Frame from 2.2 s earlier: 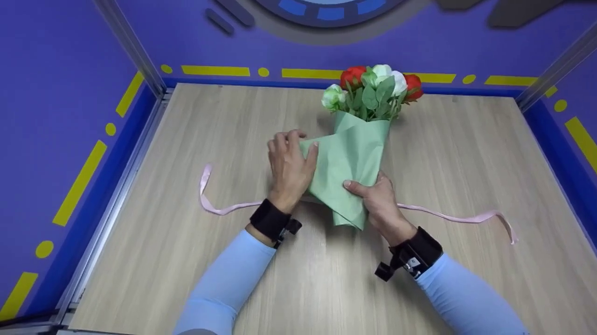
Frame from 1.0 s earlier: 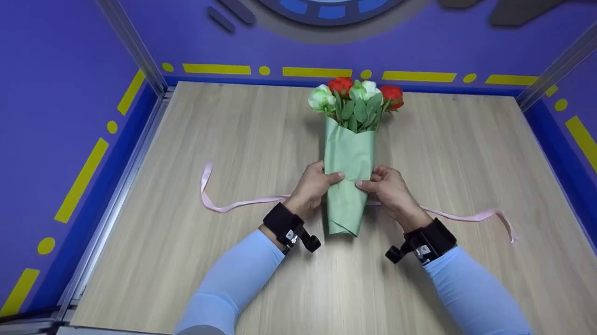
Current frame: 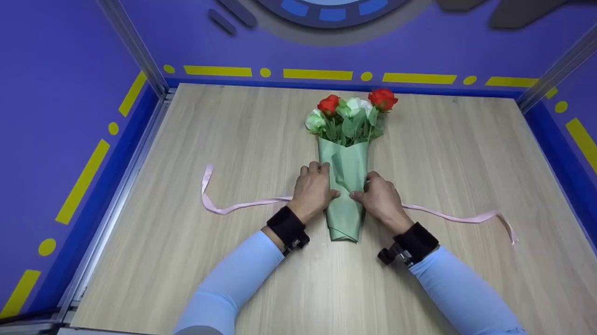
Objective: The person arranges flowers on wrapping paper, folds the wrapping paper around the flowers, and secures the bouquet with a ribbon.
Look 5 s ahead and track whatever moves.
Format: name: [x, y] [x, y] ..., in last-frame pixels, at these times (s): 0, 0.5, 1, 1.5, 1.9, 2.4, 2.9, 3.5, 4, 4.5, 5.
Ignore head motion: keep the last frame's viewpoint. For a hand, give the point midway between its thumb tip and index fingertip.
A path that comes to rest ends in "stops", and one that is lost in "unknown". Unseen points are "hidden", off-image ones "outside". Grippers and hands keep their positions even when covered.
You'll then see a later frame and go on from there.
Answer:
pink ribbon: [410, 207] [410, 207] [410, 207] [410, 207] [410, 207] [410, 207] [369, 203] stops
right hand: [361, 189] [360, 186] [358, 189] [356, 203] [356, 203] [376, 200] [413, 206] [425, 204] [422, 193] [428, 176] [414, 152]

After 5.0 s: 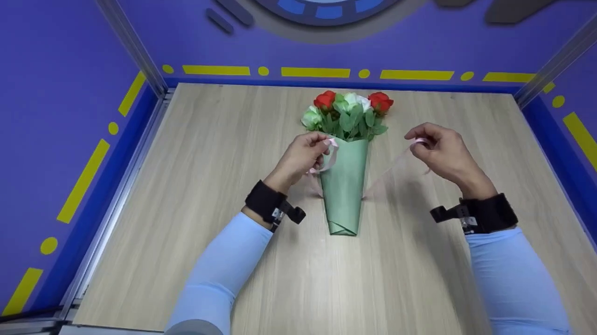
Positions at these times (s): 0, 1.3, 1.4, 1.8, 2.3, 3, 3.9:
pink ribbon: [366, 194] [349, 163] [348, 166] [347, 180] [351, 179] [356, 180] [346, 166]
left hand: [335, 147] [360, 157] [358, 155] [354, 152] [346, 152] [357, 162] [336, 176]
right hand: [411, 147] [355, 146] [354, 148] [354, 161] [361, 161] [362, 159] [366, 171]

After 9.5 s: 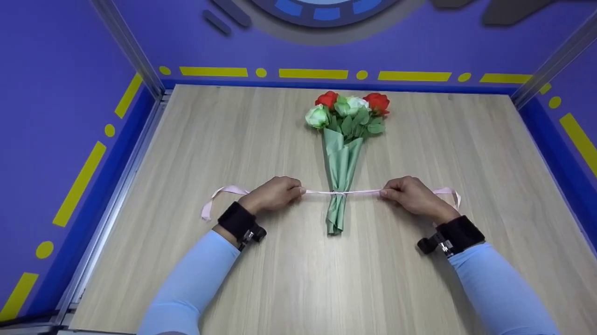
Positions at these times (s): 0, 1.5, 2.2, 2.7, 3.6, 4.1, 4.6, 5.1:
pink ribbon: [338, 193] [337, 193] [338, 193] [337, 191] [337, 184] stops
left hand: [304, 198] [316, 164] [318, 181] [329, 203] [330, 192] [334, 190] [311, 195] [312, 186]
right hand: [384, 200] [403, 185] [398, 142] [341, 120] [331, 148] [344, 175] [347, 182] [351, 181]

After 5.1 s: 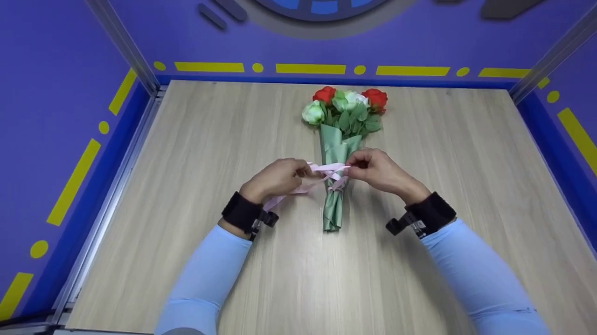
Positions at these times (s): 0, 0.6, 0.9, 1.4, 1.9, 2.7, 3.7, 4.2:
left hand: [310, 182] [297, 151] [304, 156] [312, 177] [332, 172] [347, 177] [340, 181] [338, 180]
right hand: [349, 177] [352, 178] [353, 179] [355, 178] [355, 169] [346, 182] [353, 189] [371, 185]

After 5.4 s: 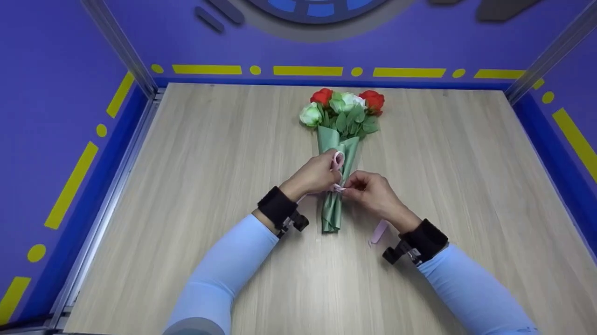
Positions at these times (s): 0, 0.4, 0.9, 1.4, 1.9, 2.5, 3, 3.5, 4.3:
left hand: [340, 175] [345, 176] [342, 179] [339, 172] [339, 177] [329, 178] [314, 183] [306, 189] [298, 194]
right hand: [348, 193] [344, 186] [345, 186] [347, 181] [351, 177] [363, 177] [369, 182] [375, 189] [378, 192]

